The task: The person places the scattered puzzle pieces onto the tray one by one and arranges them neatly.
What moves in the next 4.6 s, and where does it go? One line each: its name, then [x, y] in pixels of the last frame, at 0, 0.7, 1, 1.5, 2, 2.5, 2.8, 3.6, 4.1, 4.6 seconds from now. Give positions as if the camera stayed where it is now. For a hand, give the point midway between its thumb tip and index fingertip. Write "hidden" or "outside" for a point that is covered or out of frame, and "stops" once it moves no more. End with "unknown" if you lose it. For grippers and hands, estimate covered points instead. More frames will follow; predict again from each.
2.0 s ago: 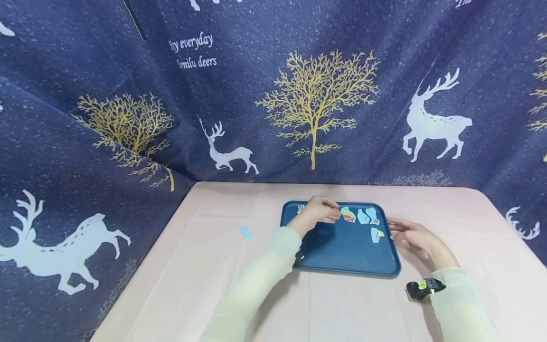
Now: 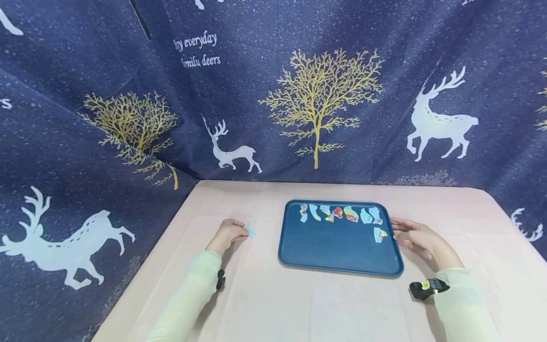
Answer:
light blue puzzle piece: [250, 231] [251, 231] [250, 228] [255, 223] [274, 215] [305, 208] [323, 208] [353, 214] [365, 227] [366, 233]
left hand: [245, 231] [246, 231] [246, 228] [252, 220] [270, 212] [302, 205] [319, 204] [352, 209] [363, 223] [366, 229]

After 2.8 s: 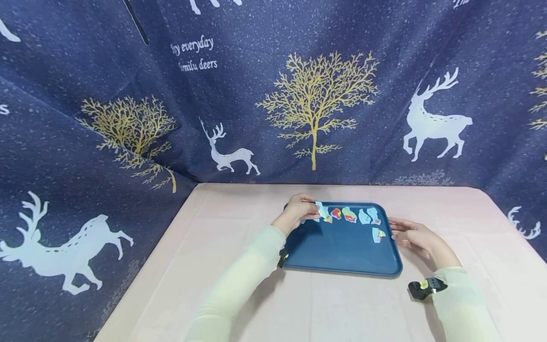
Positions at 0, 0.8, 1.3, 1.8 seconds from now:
light blue puzzle piece: [321, 209] [351, 215] [363, 227] [364, 234]
left hand: [318, 205] [350, 210] [361, 223] [364, 230]

